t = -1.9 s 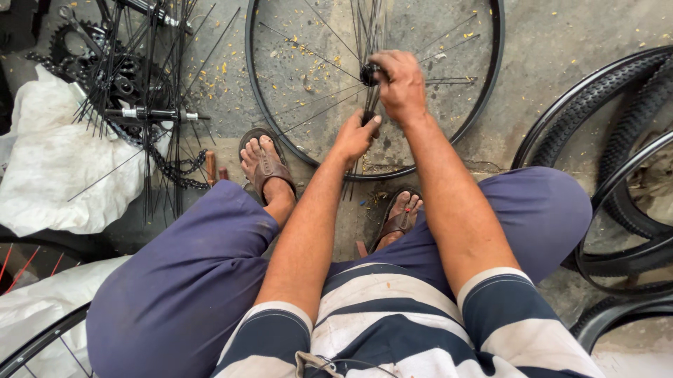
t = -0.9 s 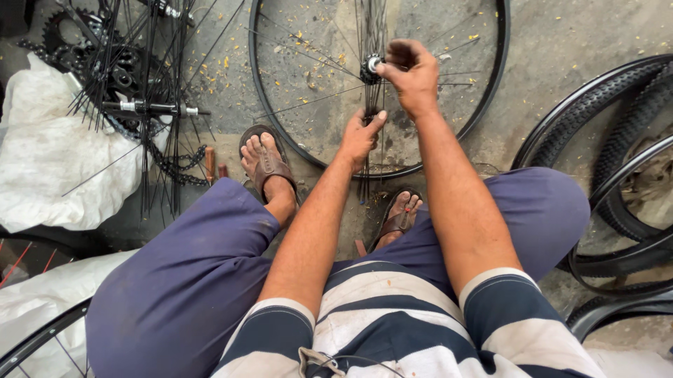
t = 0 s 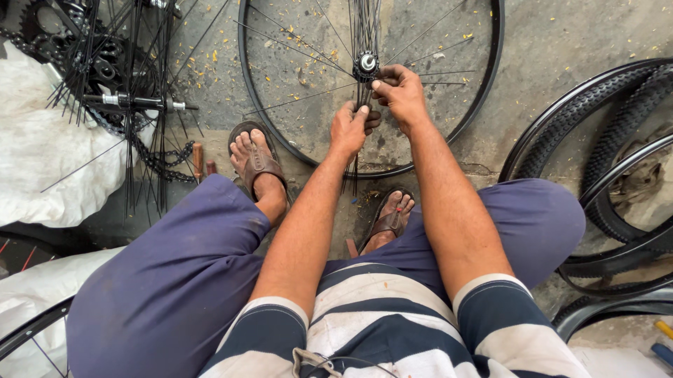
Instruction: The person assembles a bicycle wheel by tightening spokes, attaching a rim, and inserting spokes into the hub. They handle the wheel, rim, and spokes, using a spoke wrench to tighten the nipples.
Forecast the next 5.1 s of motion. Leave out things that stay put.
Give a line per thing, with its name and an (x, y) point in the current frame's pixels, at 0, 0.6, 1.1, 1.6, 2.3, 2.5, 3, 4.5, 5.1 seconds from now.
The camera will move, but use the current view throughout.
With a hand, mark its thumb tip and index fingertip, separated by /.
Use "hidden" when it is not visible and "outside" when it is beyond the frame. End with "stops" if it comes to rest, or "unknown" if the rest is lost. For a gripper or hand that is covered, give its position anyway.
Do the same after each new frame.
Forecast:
left hand: (369, 101)/(373, 101) (363, 102)/(356, 90) (362, 101)/(355, 92) (355, 94)/(353, 85) (358, 95)/(351, 81) (358, 95)/(351, 78) (366, 100)/(352, 76) (378, 91)/(376, 92) (402, 125)/(372, 94)
right hand: (367, 76)/(370, 65) (364, 82)/(365, 67) (358, 90)/(360, 75) (373, 83)/(385, 70) (355, 111)/(357, 104) (359, 110)/(359, 105) (356, 118)/(363, 107) (374, 111)/(369, 119) (443, 115)/(476, 111)

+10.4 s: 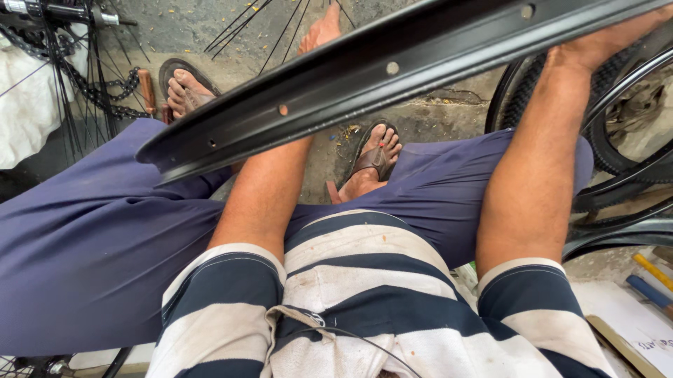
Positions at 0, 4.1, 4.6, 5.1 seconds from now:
left hand: (370, 30)/outside (357, 64)/(336, 32) (366, 111)/(373, 54) (341, 85)/(369, 57)

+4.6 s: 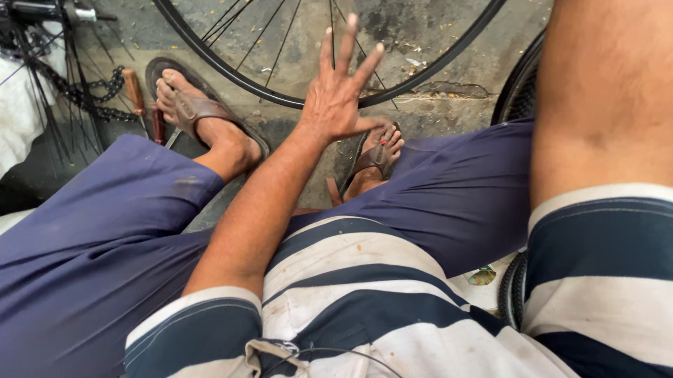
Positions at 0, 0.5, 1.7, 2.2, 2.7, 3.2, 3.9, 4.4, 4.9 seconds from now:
black bicycle rim: hidden (285, 25) (292, 7) (291, 4) (291, 5) (294, 5) (294, 2) (291, 3) outside
left hand: (367, 107)/(376, 47) (340, 78)/(371, 48) (353, 70)/(384, 39) (358, 66)/(390, 32) (358, 67)/(391, 32) (362, 66)/(393, 32) (362, 64)/(394, 30) (361, 64)/(393, 31) (376, 96)/(360, 67)

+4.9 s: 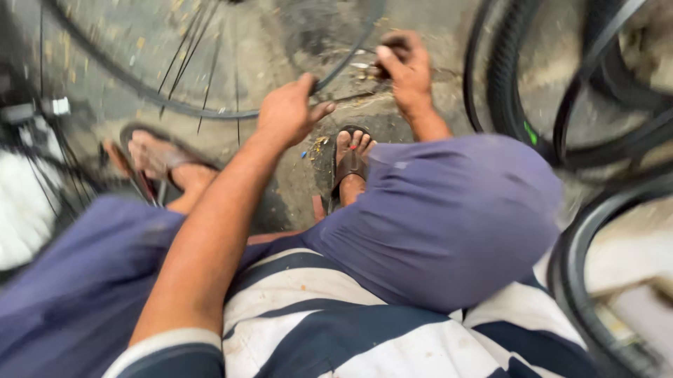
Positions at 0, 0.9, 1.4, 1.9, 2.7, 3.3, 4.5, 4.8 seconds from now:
black bicycle rim: (216, 31) outside outside outside outside outside (193, 11) (193, 10)
left hand: (336, 107)/(314, 84) (286, 93)/(279, 63) (311, 105)/(293, 65) (324, 133)/(306, 74) (320, 146)/(297, 90) (320, 144)/(297, 97) (329, 149)/(309, 99) (329, 149)/(310, 98)
right hand: (381, 48)/(385, 39) (405, 184)/(401, 156) (414, 155)/(416, 150) (426, 141)/(424, 139) (570, 30)/(565, 37) (398, 69)/(376, 94) (378, 82)/(378, 89) (379, 81)/(377, 89)

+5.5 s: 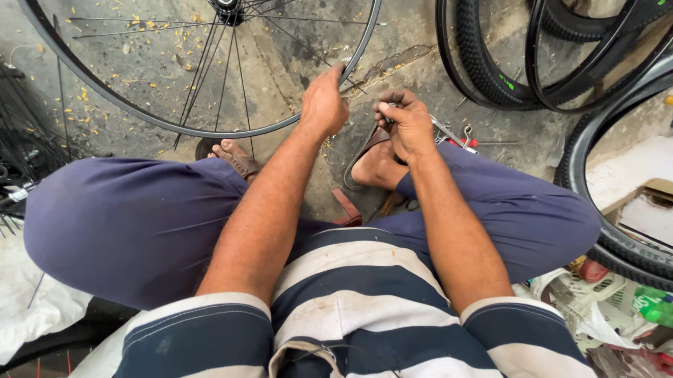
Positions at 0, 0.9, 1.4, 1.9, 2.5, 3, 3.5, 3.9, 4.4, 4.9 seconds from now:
black bicycle rim: (202, 31) (211, 45) (212, 45) (214, 46) (215, 40) outside outside (249, 5) (242, 15) (240, 18)
handful of silver spoke nipples: (388, 119) (375, 113) (370, 112) (371, 116) (366, 117) (357, 120) (350, 123) (349, 128) (343, 135) (336, 134)
left hand: (346, 100)/(341, 61) (333, 102)/(341, 65) (333, 99)/(341, 65) (332, 102)/(339, 67) (331, 105)/(340, 68) (381, 87)/(355, 64) (270, 48)/(263, 45) (237, 68)/(234, 66) (229, 64)/(219, 67) (240, 82)/(232, 47)
right hand: (383, 105)/(384, 97) (368, 96)/(369, 90) (373, 86)/(363, 96) (372, 82)/(365, 102) (366, 80)/(361, 96) (342, 116)/(338, 105) (344, 98)/(344, 104) (339, 110)/(343, 113) (332, 117)/(337, 121) (324, 114)/(328, 119)

